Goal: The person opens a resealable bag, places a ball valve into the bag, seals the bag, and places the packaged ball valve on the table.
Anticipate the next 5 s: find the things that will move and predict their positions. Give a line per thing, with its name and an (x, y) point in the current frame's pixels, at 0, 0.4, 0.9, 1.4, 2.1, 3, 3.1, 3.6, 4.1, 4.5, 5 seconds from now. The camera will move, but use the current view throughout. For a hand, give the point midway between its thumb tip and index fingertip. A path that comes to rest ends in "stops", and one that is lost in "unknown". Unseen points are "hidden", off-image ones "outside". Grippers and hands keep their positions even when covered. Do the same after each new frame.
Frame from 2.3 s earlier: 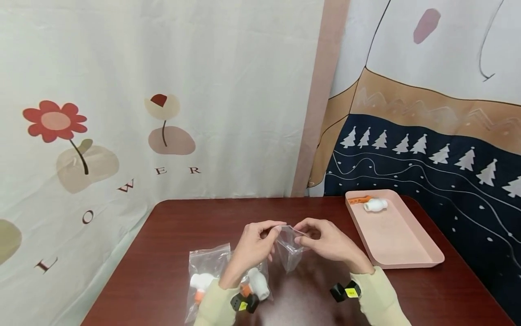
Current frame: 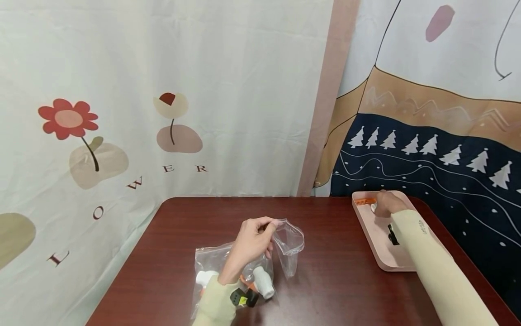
white ball valve with orange handle: (375, 206) (375, 207) (374, 205) (376, 202) (371, 197) (347, 207) (343, 208) (326, 211) (313, 217) (300, 226) (293, 234)
right hand: (368, 210) (367, 210) (367, 205) (367, 203) (362, 196) (342, 203) (339, 204) (323, 211) (312, 219) (298, 229) (287, 238)

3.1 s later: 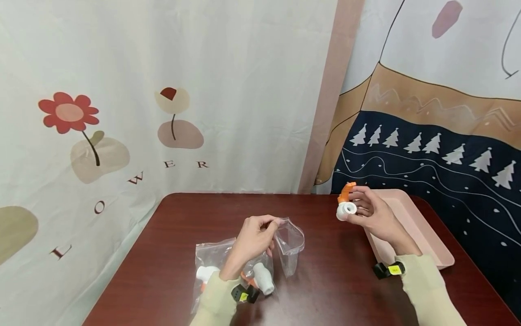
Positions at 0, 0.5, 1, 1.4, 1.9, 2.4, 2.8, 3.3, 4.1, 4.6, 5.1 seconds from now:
clear resealable plastic bag: (289, 245) (290, 245) (290, 246) (291, 250) (295, 253) (296, 253) (291, 251) (289, 244) (285, 242) (290, 254) (302, 250)
white ball valve with orange handle: (346, 206) (329, 211) (317, 219) (305, 229) (298, 235) (296, 237) (294, 239) (288, 250) (283, 248) (292, 263) (307, 259)
left hand: (275, 224) (277, 224) (277, 224) (280, 226) (281, 227) (284, 228) (283, 227) (280, 225) (277, 221) (265, 227) (277, 236)
right hand: (340, 202) (324, 209) (313, 217) (299, 227) (288, 235) (286, 236) (286, 240) (288, 237) (288, 248) (297, 250) (311, 243)

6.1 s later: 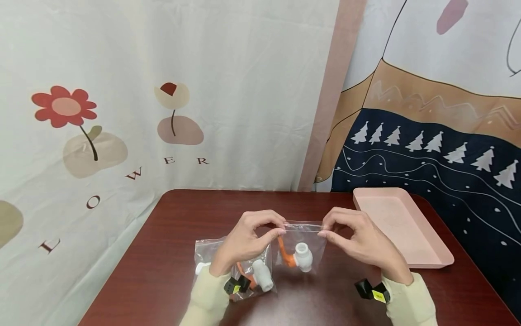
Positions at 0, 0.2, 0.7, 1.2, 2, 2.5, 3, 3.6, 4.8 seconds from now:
left hand: (278, 233) (280, 230) (280, 226) (279, 222) (288, 228) (294, 233) (293, 235) (296, 235) (288, 230)
right hand: (315, 237) (316, 231) (318, 226) (316, 226) (303, 229) (296, 236) (298, 236) (299, 236) (303, 234)

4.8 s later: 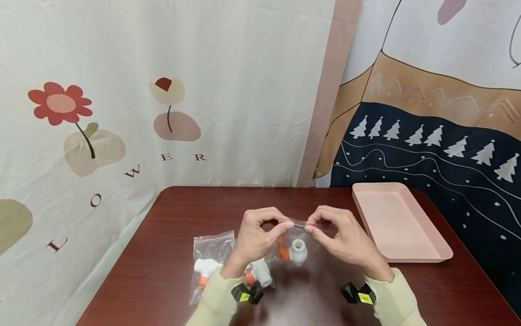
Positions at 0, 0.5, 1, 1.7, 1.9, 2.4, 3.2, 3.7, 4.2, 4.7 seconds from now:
white ball valve with orange handle: (296, 252) (290, 247) (289, 247) (284, 246) (286, 248) (296, 259) (291, 257) (284, 251) (284, 252) (288, 252)
left hand: (286, 226) (278, 221) (276, 219) (275, 218) (282, 222) (296, 230) (287, 228) (276, 219) stops
right hand: (300, 230) (305, 228) (307, 227) (311, 225) (303, 229) (295, 232) (299, 234) (306, 232) (317, 235) (299, 232)

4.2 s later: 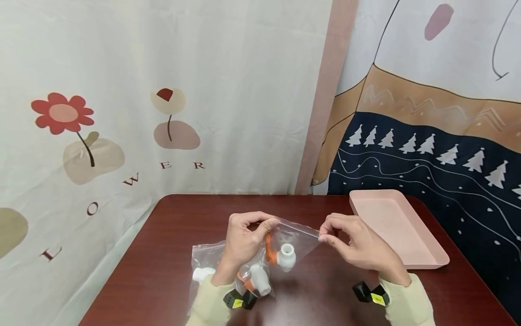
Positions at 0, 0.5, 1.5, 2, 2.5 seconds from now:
clear resealable plastic bag: (289, 244) (292, 245) (304, 242) (301, 259) (301, 269)
white ball valve with orange handle: (283, 257) (287, 258) (308, 260) (306, 275) (306, 283)
left hand: (272, 222) (276, 222) (287, 238) (281, 251) (282, 260)
right hand: (315, 240) (298, 237) (307, 220) (302, 239) (301, 248)

